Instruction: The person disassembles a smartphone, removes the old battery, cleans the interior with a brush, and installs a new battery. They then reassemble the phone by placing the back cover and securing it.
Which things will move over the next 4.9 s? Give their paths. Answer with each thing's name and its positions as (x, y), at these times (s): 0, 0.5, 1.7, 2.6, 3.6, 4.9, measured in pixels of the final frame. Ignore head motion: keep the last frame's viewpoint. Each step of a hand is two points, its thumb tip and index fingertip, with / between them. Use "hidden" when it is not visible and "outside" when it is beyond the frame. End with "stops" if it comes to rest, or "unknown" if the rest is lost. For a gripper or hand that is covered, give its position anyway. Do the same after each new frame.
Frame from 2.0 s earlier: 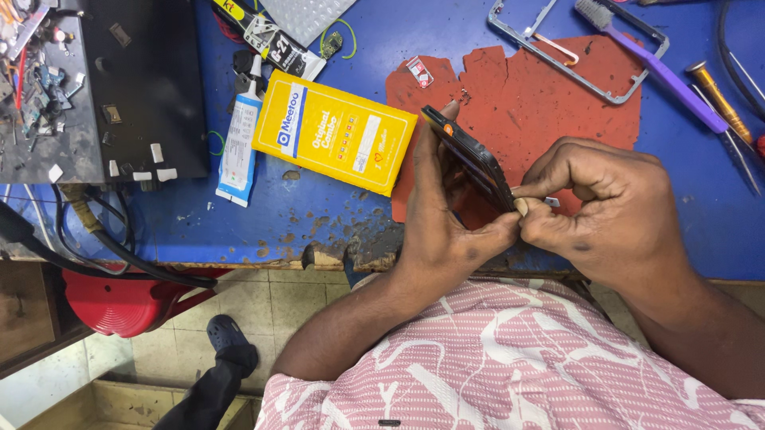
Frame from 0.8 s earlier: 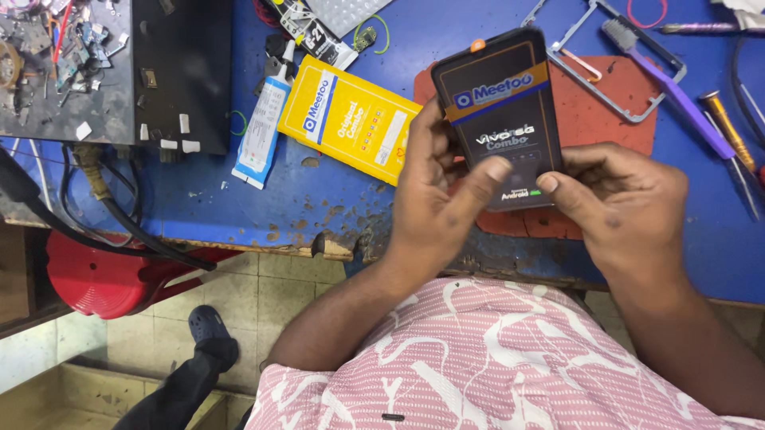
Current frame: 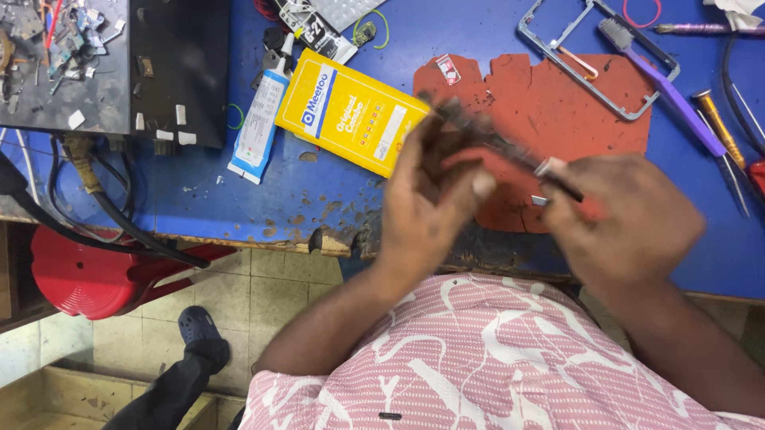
opened Vivo smartphone: (508, 149) (356, 177) (402, 179) (523, 190) (521, 197) (521, 197)
yellow Meetoo box: (354, 113) (354, 113) (354, 113) (345, 99) (351, 91) (323, 67)
display panel with orange flex cable: hidden hidden hidden (417, 141) (428, 155) (400, 134)
small metal blade: (540, 201) (555, 204) hidden hidden (632, 199) (632, 199)
left hand: (485, 177)/(456, 112) (370, 188)/(344, 130) (412, 192)/(380, 134) (385, 200)/(397, 162) (401, 160)/(404, 135) (242, 120)/(230, 79)
right hand: (551, 186)/(565, 165) (584, 201)/(589, 195) (665, 195)/(624, 180) (557, 235)/(544, 192) (603, 73)/(608, 49) (437, 176)/(423, 105)

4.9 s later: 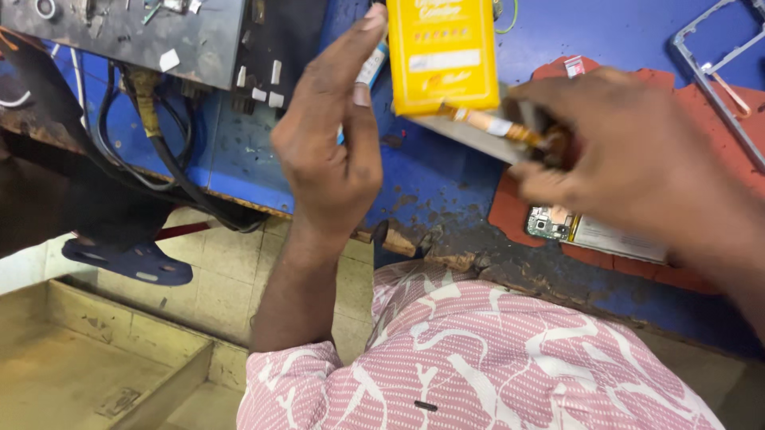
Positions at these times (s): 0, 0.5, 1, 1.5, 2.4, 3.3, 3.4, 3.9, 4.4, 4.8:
yellow Meetoo box: (443, 42) (500, 8) (500, 8) (500, 8) (500, 8) (500, 8) (500, 8) (500, 8) hidden hidden
display panel with orange flex cable: (484, 127) (436, 76) (437, 60) (443, 69) stops
black motherboard cover: hidden (473, 139) (417, 165) (497, 193) (498, 136) (503, 131) (494, 136) stops
grey phone mid-frame: (723, 72) (723, 72) (723, 72) (723, 72) (736, 83) (726, 72) (726, 91) (605, 205) (598, 217) (596, 232)
left hand: (352, 84)/(365, 37) (441, 143)/(445, 88) (422, 173)/(409, 155) (499, 206)/(504, 156) (509, 175)/(508, 117) (486, 172)/(485, 151) (478, 185)/(479, 166) (491, 246)/(519, 220) (493, 258)/(533, 225) (515, 273)/(560, 241)
right hand: (524, 180)/(525, 102) (507, 126)/(478, 81) (484, 121)/(482, 45) (535, 204)/(516, 159) outside (730, 136)/outside (730, 152)/outside (622, 267)/(606, 234) (615, 273)/(596, 238) (612, 295)/(585, 250)

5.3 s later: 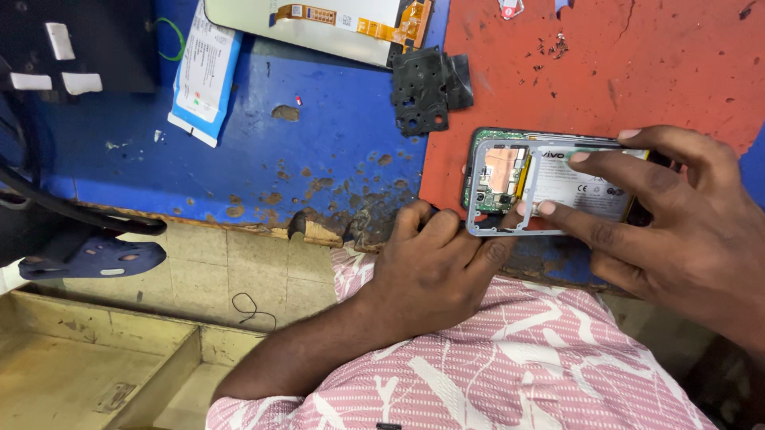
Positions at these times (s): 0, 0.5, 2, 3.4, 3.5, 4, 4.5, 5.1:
black motherboard cover: (429, 91) (429, 91) (429, 91) (448, 111) (435, 123) (511, 171) (519, 174) (511, 169)
grey phone mid-frame: (564, 188) (563, 186) (557, 178) (584, 148) (585, 146) (585, 156) (590, 157) (574, 162)
left hand: (491, 257)/(515, 214) (493, 258)/(512, 203) (493, 271)/(498, 199) (444, 152)/(445, 53) (454, 165)/(412, 63) (503, 216)/(529, 114) (509, 218)/(546, 100) (491, 219)/(476, 101)
right hand: (593, 282)/(555, 219) (590, 273)/(552, 215) (583, 258)/(545, 206) (597, 211)/(625, 155) (594, 210)/(630, 150) (593, 207)/(632, 152) (594, 207)/(635, 158) (594, 219)/(594, 197)

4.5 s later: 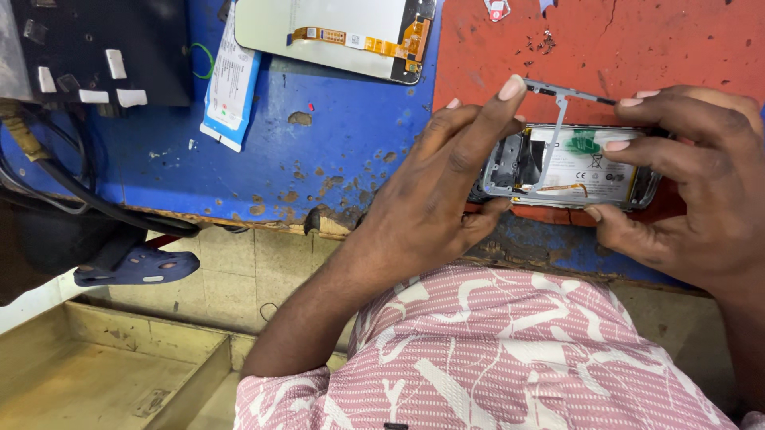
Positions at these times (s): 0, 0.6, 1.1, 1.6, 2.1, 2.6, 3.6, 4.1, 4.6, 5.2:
black motherboard cover: (508, 164) (500, 159) (490, 169) (490, 169) (502, 169) (511, 163) (517, 167) (516, 172) (471, 129) (419, 110)
grey phone mid-frame: (574, 145) (568, 154) (561, 171) (559, 172) (588, 143) (581, 152) (583, 151) (585, 150) (587, 147) (589, 142)
left hand: (506, 209)/(514, 87) (488, 210)/(456, 94) (470, 204)/(437, 93) (448, 214)/(444, 126) (481, 202)/(481, 142) (486, 210)/(483, 147) (502, 221)/(509, 142) (504, 220)/(516, 129) (429, 144)/(432, 122) (374, 112)/(397, 83)
right hand: (592, 198)/(621, 145) (594, 211)/(587, 186) (585, 251)/(553, 223) (582, 250)/(549, 225) (606, 229)/(578, 194) (599, 242)/(572, 204) (601, 236)/(577, 206) (601, 225)/(587, 188) (598, 219)/(592, 182) (614, 218)/(598, 177)

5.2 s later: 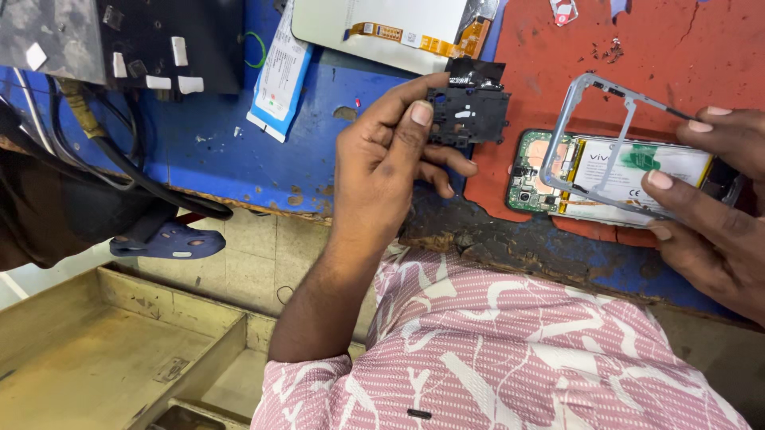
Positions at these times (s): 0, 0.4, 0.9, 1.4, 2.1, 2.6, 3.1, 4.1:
black motherboard cover: (469, 107) (448, 117) (401, 139) (426, 155) (461, 185) (452, 188) (463, 157) (561, 168)
left hand: (424, 107)/(447, 79) (441, 131)/(426, 96) (349, 118)/(374, 125) (461, 198)/(468, 146) (477, 228)/(518, 184) (476, 234)/(513, 184) (475, 204)/(524, 145) (562, 219)/(591, 92)
right hand: (658, 231)/(648, 188) (651, 225)/(652, 179) (653, 221)/(673, 168) (657, 228)/(690, 163) (656, 231)/(687, 164) (659, 237)/(687, 166) (645, 227)/(682, 162) (640, 223)/(708, 161)

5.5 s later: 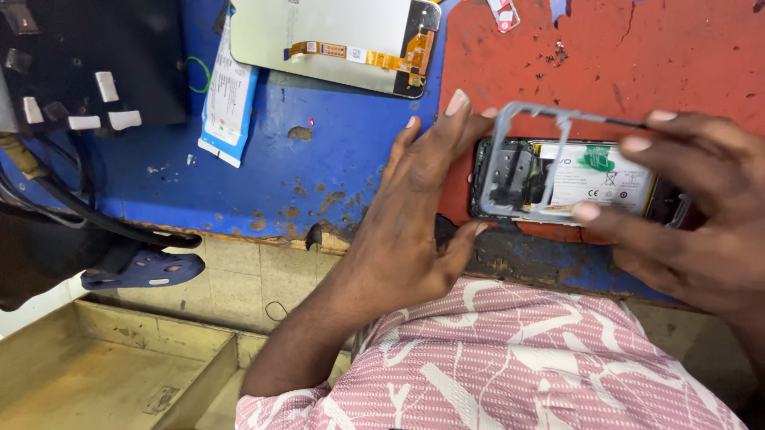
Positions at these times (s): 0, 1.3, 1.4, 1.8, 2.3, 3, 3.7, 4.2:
opened Vivo smartphone: (576, 182) (565, 181) (564, 182) (567, 182) (573, 175) (575, 154) (563, 146) (549, 195)
grey phone mid-frame: (582, 165) (563, 182) (562, 183) (565, 183) (573, 180) (570, 178) (554, 164) (546, 170)
left hand: (481, 228)/(460, 111) (476, 222)/(485, 133) (474, 222)/(487, 132) (477, 223)/(489, 127) (488, 237)/(509, 155) (530, 191)/(521, 150) (531, 179)/(527, 145) (535, 257)/(541, 128)
right hand: (614, 246)/(590, 213) (579, 260)/(555, 232) (591, 269)/(554, 229) (587, 259)/(555, 229) (602, 242)/(551, 221) (583, 213)/(594, 178) (578, 185)/(588, 166) (602, 205)/(629, 173)

